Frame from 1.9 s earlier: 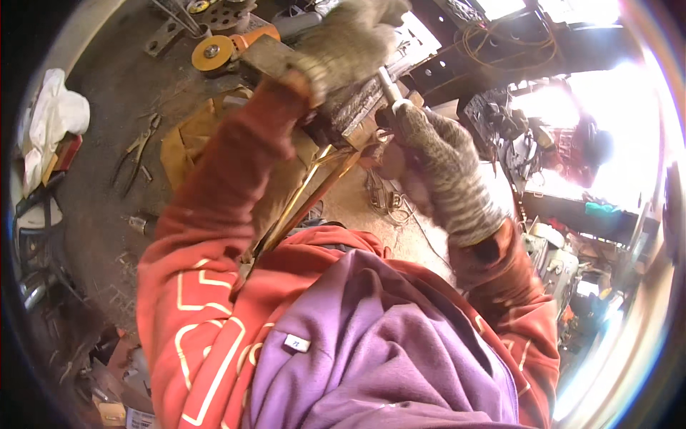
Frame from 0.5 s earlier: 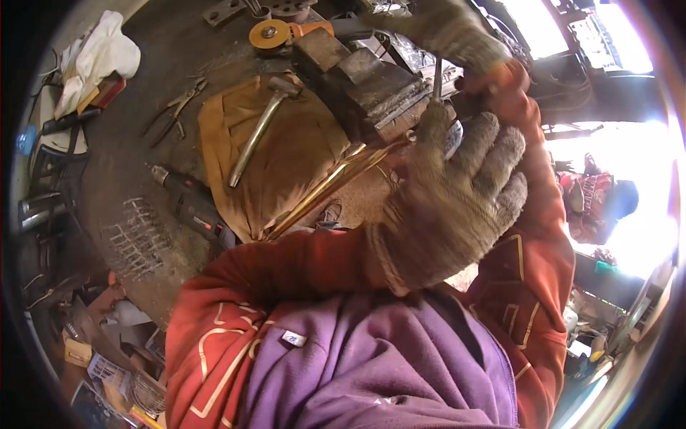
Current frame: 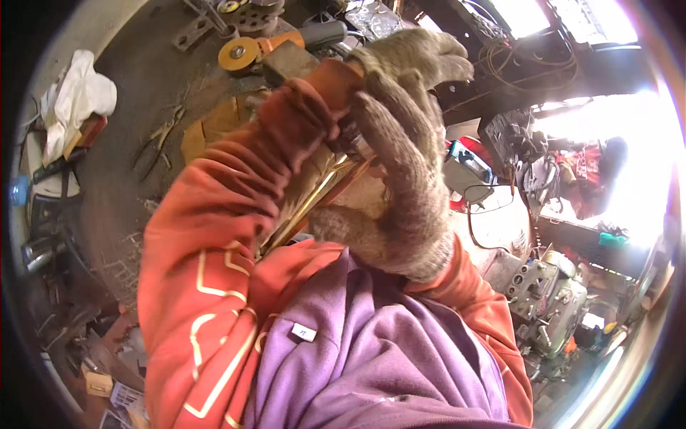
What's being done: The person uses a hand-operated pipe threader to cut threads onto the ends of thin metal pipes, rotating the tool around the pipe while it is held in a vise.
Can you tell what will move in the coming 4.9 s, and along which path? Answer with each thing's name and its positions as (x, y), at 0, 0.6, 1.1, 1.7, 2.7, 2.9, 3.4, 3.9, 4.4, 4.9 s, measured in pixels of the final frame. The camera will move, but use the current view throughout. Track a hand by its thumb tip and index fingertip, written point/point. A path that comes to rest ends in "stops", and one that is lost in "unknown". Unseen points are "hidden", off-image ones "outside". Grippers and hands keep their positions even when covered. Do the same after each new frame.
steel tap wrench: (419, 126) (420, 138) (355, 127) (389, 123) (394, 133) (389, 134) (403, 126) (375, 127) (360, 106) (410, 126)
left hand: (460, 87)/(462, 66) (387, 87)/(389, 60) (458, 82)/(436, 85) (426, 240)/(458, 219) (503, 127)/(503, 106) (472, 121)/(477, 117) (400, 230)/(417, 217) (372, 33)/(382, 45) (423, 79)/(440, 88) (373, 216)/(372, 213)
right hand: (312, 222)/(353, 99) (427, 162)/(410, 85) (363, 181)/(444, 119) (436, 168)/(471, 130) (255, 265)/(272, 135) (374, 203)/(453, 146) (460, 137)/(417, 113) (355, 179)/(436, 126) (363, 161)/(458, 124) (372, 156)/(439, 122)

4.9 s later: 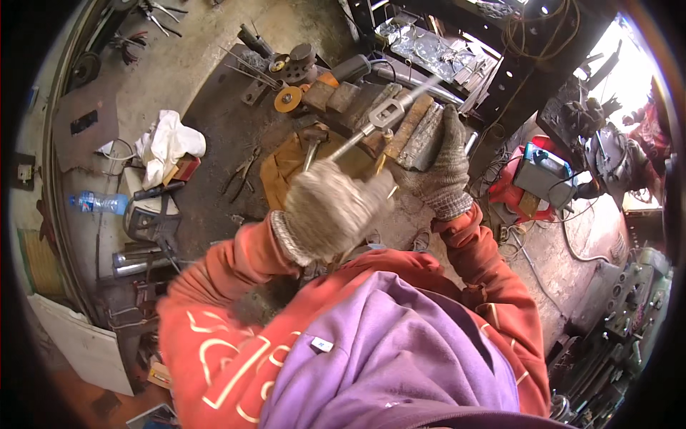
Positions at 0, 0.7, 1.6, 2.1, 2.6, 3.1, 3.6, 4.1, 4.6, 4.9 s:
steel tap wrench: (386, 114) hidden (364, 121) (376, 120) (380, 115) (370, 115) (380, 132) (368, 116) (379, 129) (383, 121)
left hand: (378, 198)/(378, 196) (468, 153)/(469, 149) (407, 98)/(405, 91) (315, 110)/(316, 110) (409, 248)/(415, 241) (410, 162)/(411, 146) (399, 119)/(396, 94) (281, 133)/(269, 105) (417, 128)/(412, 108) (358, 163)/(353, 156)
right hand: (394, 157)/(446, 108) (391, 170)/(442, 112) (380, 161)/(439, 103) (380, 172)/(441, 107) (394, 158)/(444, 116) (388, 164)/(441, 107) (387, 161)/(442, 111) (392, 156)/(441, 108) (387, 161)/(453, 104) (383, 154)/(451, 97)

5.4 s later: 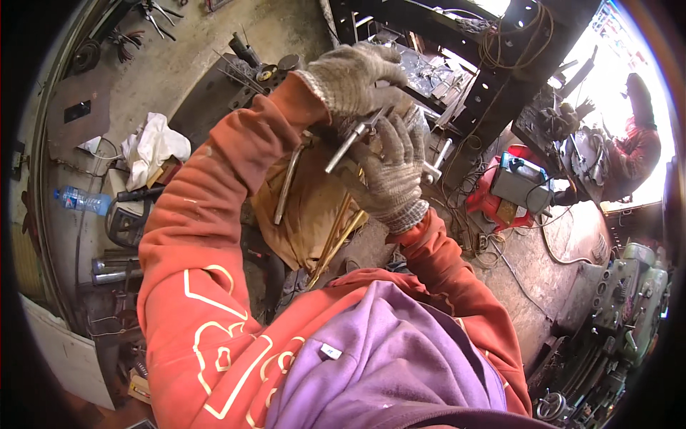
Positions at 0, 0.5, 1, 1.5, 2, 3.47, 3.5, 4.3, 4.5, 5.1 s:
steel tap wrench: (368, 123) (371, 113) (384, 114) (417, 108) (371, 118) (380, 106) (384, 105) (363, 121) (361, 124) (384, 112)
left hand: (396, 90)/(403, 79) (327, 236)/(328, 235) (380, 126)/(384, 117) (401, 169)/(425, 157) (364, 153)/(389, 100) (376, 114)/(401, 101) (377, 113)/(406, 105) (391, 114)/(383, 101) (364, 85)/(374, 68) (362, 123)/(390, 119)
right hand: (349, 172)/(358, 146) (345, 160)/(358, 132) (335, 156)/(350, 122) (364, 134)/(368, 113) (347, 146)/(352, 121) (361, 134)/(376, 115) (360, 134)/(376, 114) (360, 138)/(372, 120) (362, 142)/(371, 122) (360, 134)/(375, 113)

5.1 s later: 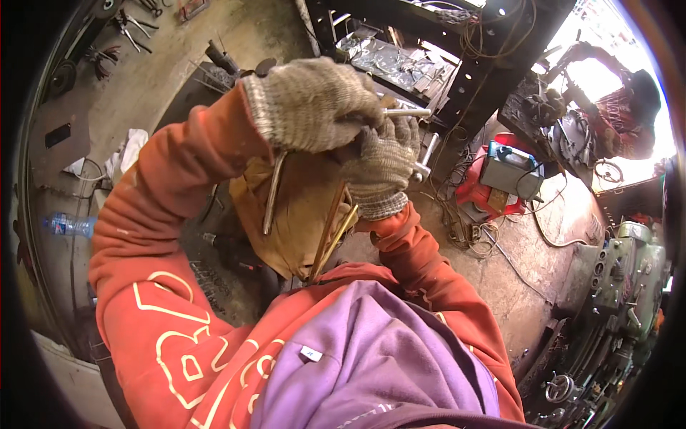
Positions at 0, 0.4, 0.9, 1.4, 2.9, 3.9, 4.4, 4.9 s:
steel tap wrench: (367, 113) (349, 107) (352, 121) (353, 117) (347, 86) (279, 204) stops
thin brass pipe frame: (334, 227) (334, 227) (334, 227) (334, 227) (334, 227) (350, 198) (339, 272) (351, 324)
left hand: (344, 126)/(373, 119) (333, 114)/(343, 88) (363, 129)/(388, 127) (358, 89)/(358, 86) (366, 95)/(360, 79) (359, 186)/(359, 185) (340, 292)/(335, 304) (278, 390)/(282, 384)
right hand: (343, 136)/(357, 114) (345, 134)/(357, 120) (349, 132)/(364, 108) (348, 133)/(356, 116) (345, 109)/(349, 89) (378, 285)/(360, 276) (359, 230)/(361, 228) (322, 300)/(339, 315)

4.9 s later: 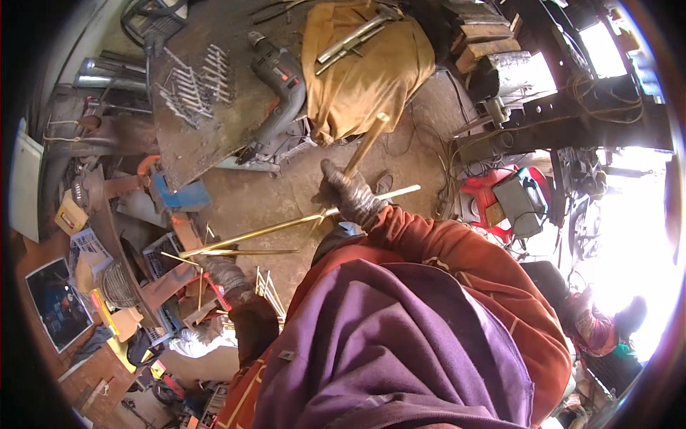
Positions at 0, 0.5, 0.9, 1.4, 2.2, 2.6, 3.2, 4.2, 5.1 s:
thin brass pipe frame: (327, 209) (348, 189) (382, 153) (402, 114) (431, 109) (427, 110) (425, 109) (434, 103) (438, 67)
steel vise handle: (479, 120) (479, 120) (479, 120) (479, 120) (542, 112) (468, 143) (520, 107) (526, 121) (506, 127)
left hand: (205, 240)/(212, 237) (336, 205)/(323, 179) (370, 173)/(369, 163) (411, 122)/(404, 123) (427, 122)/(419, 126) (417, 119)/(417, 119) (426, 117)/(419, 118) (424, 117)/(421, 119) (368, 60)/(358, 60)
right hand: (324, 161)/(328, 188) (324, 187)/(335, 190) (355, 156)/(352, 148) (485, 137)/(450, 129) (540, 127)/(538, 115) (451, 162)/(449, 132) (555, 93)/(583, 99) (572, 162)/(535, 103) (517, 118)/(508, 100)

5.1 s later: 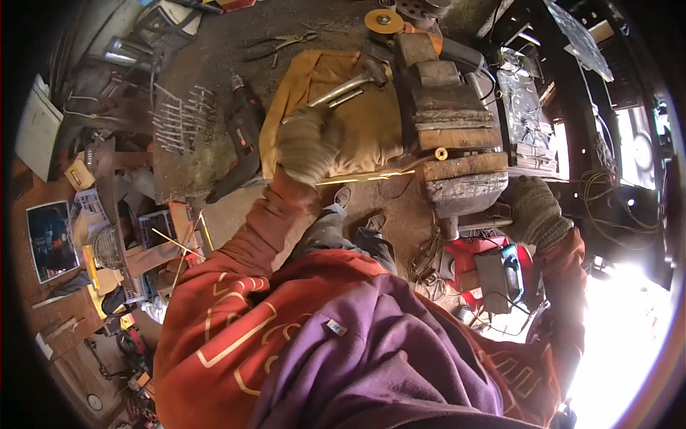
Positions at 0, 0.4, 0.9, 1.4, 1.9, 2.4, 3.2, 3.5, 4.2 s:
steel tap wrench: (327, 107) (329, 112) (429, 73) (482, 142) (472, 140) (475, 153) (462, 144) (470, 147) (484, 153)
steel vise handle: (482, 224) (465, 223) (460, 219) (460, 219) (460, 219) hidden hidden hidden hidden
left hand: (341, 126)/(333, 122) (342, 110)/(331, 107) (451, 86)/(438, 70) (481, 157)/(499, 134) (485, 130)/(482, 111) (551, 142)/(546, 128) (438, 196)/(463, 168) (450, 152)/(449, 140) (546, 151)/(559, 144)
right hand: (495, 222)/(495, 198) (457, 219)/(461, 195) (567, 184)/(606, 141) (495, 157)/(500, 144) (470, 154)/(455, 167) (490, 157)/(475, 153) (472, 158)/(462, 152) (460, 187)/(450, 174) (480, 163)/(455, 162)

